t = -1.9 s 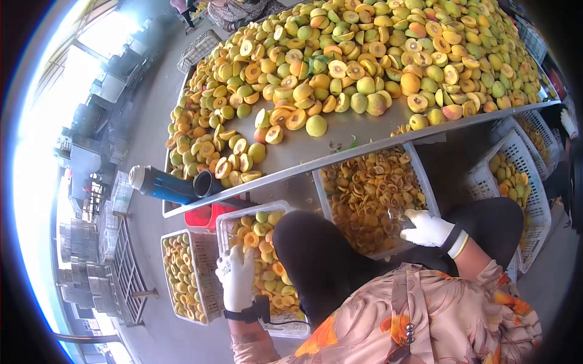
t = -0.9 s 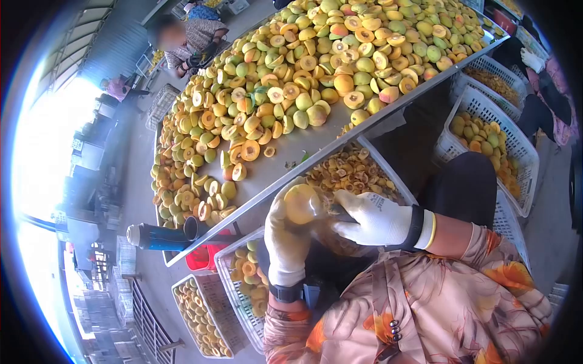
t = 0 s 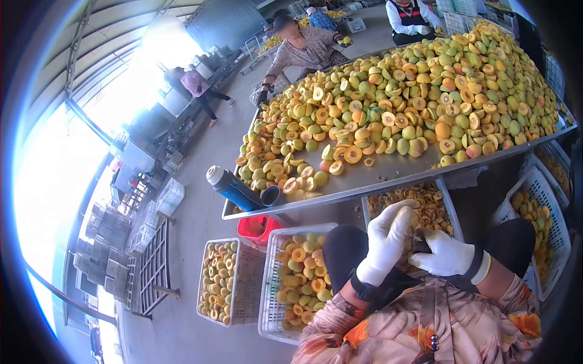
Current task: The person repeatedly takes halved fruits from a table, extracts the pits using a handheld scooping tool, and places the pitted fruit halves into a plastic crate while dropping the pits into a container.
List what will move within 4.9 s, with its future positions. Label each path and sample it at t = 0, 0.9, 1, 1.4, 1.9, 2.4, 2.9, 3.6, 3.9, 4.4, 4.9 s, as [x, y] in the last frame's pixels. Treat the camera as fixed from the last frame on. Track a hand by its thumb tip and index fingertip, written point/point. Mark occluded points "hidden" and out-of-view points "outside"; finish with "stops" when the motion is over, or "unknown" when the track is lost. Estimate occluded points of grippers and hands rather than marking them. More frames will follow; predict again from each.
metal pitting scoop with dark handle: [418, 240] [421, 239] [422, 238] [425, 232] [424, 227] [420, 239] [418, 236] [421, 235] [414, 223] [401, 235] [406, 238]
yellow-green peach half: [411, 221] [419, 218] [420, 217] [423, 210] [418, 204] hidden hidden hidden hidden hidden hidden
orange peach half: [353, 155] [353, 155] [353, 155] [353, 155] [353, 155] [353, 155] [353, 155] [339, 149] [358, 184] [393, 218] [399, 216]
left hand: [407, 210]/[412, 202] [411, 200]/[420, 205] [414, 199]/[418, 203] [420, 196]/[426, 200] [407, 181]/[419, 191] [306, 216]/[299, 212] [349, 154]/[339, 152] [361, 159]/[350, 153] [356, 181]/[359, 174] [386, 214]/[389, 206] [387, 206]/[393, 200]
right hand: [413, 260]/[411, 240] [421, 252]/[419, 250] [422, 251]/[420, 249] [426, 243]/[420, 238] [426, 249]/[428, 250] [420, 247]/[424, 241] [417, 244]/[421, 237] [420, 243]/[422, 232] [408, 237]/[411, 223] [397, 249]/[403, 231] [401, 247]/[405, 235]

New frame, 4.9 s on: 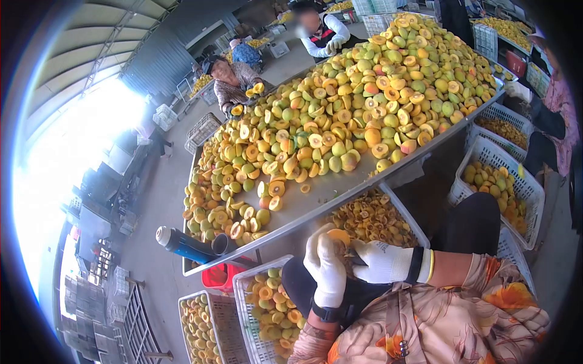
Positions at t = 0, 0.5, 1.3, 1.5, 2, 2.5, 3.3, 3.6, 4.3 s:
metal pitting scoop with dark handle: [353, 258] [352, 252] [369, 251] [370, 250] [371, 243] [367, 251] [381, 243] [374, 232] [351, 259]
orange peach half: [338, 240] [338, 235] [358, 233] [360, 230] [361, 228] [307, 244] hidden hidden hidden
orange peach half: [275, 203] [275, 203] [275, 203] [275, 203] [275, 203] [275, 203] [277, 199] [280, 200] [335, 244]
left hand: [322, 235]/[329, 227] [325, 232]/[329, 223] [354, 226]/[355, 220] [356, 223]/[355, 215] [349, 215]/[360, 214] [285, 235]/[305, 231] [283, 202]/[273, 198] [281, 200]/[281, 201] [313, 245]/[330, 231]
right hand: [351, 267]/[352, 254] [351, 261]/[352, 250] [371, 269]/[371, 267] [372, 265]/[370, 260] [376, 263]/[381, 262] [375, 268]/[377, 265] [380, 248]/[388, 241] [373, 242]/[376, 228] [349, 267]/[354, 255]

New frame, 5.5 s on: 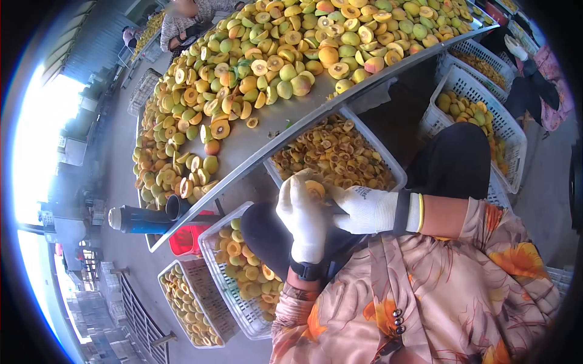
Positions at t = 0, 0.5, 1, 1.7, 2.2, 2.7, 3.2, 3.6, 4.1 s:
metal pitting scoop with dark handle: [333, 208] [326, 207] [330, 199] [333, 190] [340, 176] [333, 176] [366, 186] [359, 183] [343, 177]
orange peach half: [313, 191] [307, 183] [314, 181] [239, 224] hidden hidden hidden hidden hidden
orange peach half with dark red center: hidden hidden hidden hidden hidden hidden [222, 140] [247, 178] [263, 194]
left hand: [295, 177]/[306, 172] [285, 166]/[302, 161] [278, 160]/[325, 168] [215, 214]/[232, 205] [212, 164]/[205, 158] [238, 108]/[225, 107] [202, 132]/[219, 126] [216, 167]/[240, 153] [233, 188]/[250, 168]
right hand: [334, 221]/[326, 202] [320, 225]/[305, 209] [335, 227]/[343, 228] [340, 204]/[342, 195] [348, 185]/[351, 177] [340, 187]/[335, 173] [364, 197]/[364, 182] [374, 213]/[378, 188] [344, 194]/[349, 173]

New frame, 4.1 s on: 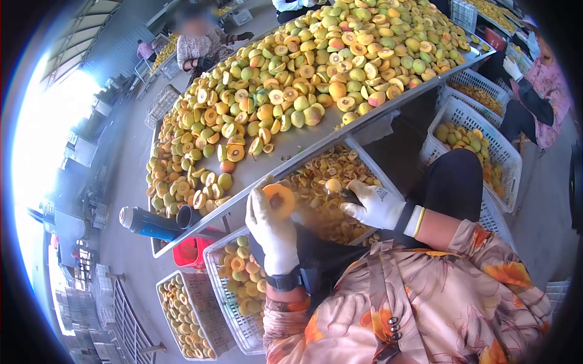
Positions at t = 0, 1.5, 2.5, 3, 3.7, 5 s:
metal pitting scoop with dark handle: [346, 194] [327, 216] [333, 203] [334, 203] [329, 190] [308, 182]
orange peach half with dark red center: [278, 201] [307, 195] [313, 182] [320, 175] [236, 252] hidden
yellow-orange peach half: [235, 152] [235, 152] [235, 152] [235, 152] [235, 152] [263, 167]
left hand: [253, 192]/[268, 179] [289, 183]/[299, 178] [289, 170]/[304, 168] [296, 158]/[313, 157] [225, 238]/[227, 235] [248, 157]/[260, 152]
right hand: [346, 208]/[351, 191] [326, 232]/[317, 218] [332, 215]/[323, 209] [332, 220]/[320, 212] [323, 213]/[323, 203] [310, 192]/[312, 182]

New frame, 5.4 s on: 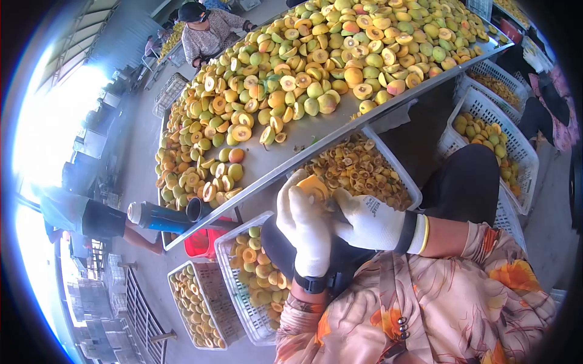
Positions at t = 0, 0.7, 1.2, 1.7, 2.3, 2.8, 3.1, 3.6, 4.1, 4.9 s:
metal pitting scoop with dark handle: [333, 208] [348, 217] [344, 209] [353, 195] [353, 191] [346, 149] [357, 162] [366, 169] [350, 206] [354, 214]
yellow-orange peach half: [312, 189] [336, 193] [330, 189] hidden hidden hidden hidden hidden hidden hidden
yellow peach half: [268, 136] [268, 136] [268, 136] [268, 136] [274, 135] [318, 162] [337, 174] [330, 185] [327, 193] [340, 195]
left hand: [290, 187]/[300, 174] [313, 184]/[331, 170] [301, 175]/[331, 165] [239, 231]/[230, 225] [280, 134]/[273, 135] [319, 162]/[316, 156] [336, 171]/[327, 162] [331, 180]/[322, 171] [312, 184]/[321, 181] [328, 182]/[335, 185]
right hand: [333, 218]/[331, 215] [354, 242]/[341, 231] [362, 239]/[363, 240] [358, 202]/[363, 195] [355, 196]/[358, 189] [333, 168]/[340, 156] [346, 185]/[352, 170] [359, 200]/[361, 185] [350, 220]/[353, 203] [360, 233]/[360, 228]

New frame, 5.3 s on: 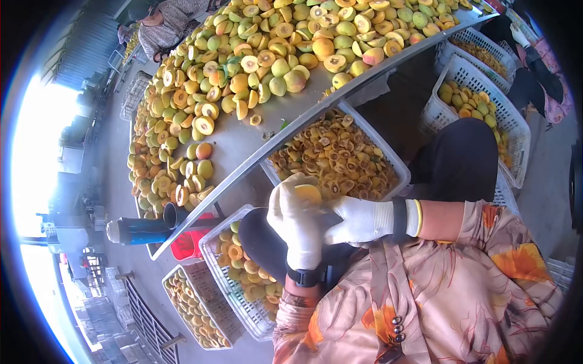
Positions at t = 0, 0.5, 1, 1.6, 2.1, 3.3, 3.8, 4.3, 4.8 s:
metal pitting scoop with dark handle: [329, 217] [332, 215] [346, 215] [325, 181] [337, 183] [329, 219] [333, 214] [336, 211] [338, 195]
yellow peach half: [308, 194] [312, 188] [338, 191] hidden hidden hidden hidden hidden hidden
yellow-orange peach half: [241, 109] [241, 109] [241, 109] [241, 109] [240, 106] [304, 196] [312, 194] [318, 188] hidden
left hand: [283, 184]/[299, 177] [286, 178]/[303, 171] [329, 182]/[338, 176] [228, 257]/[228, 258] [237, 110]/[228, 108] [272, 188]/[292, 175] [280, 181]/[299, 167] [281, 171]/[317, 162] [225, 233]/[221, 232]
right hand: [327, 241]/[314, 226] [336, 234]/[321, 228] [362, 244]/[359, 242] [333, 190]/[331, 182] [343, 189]/[345, 184] [324, 235]/[316, 219] [340, 232]/[316, 222] [349, 241]/[345, 238] [350, 210]/[351, 203]

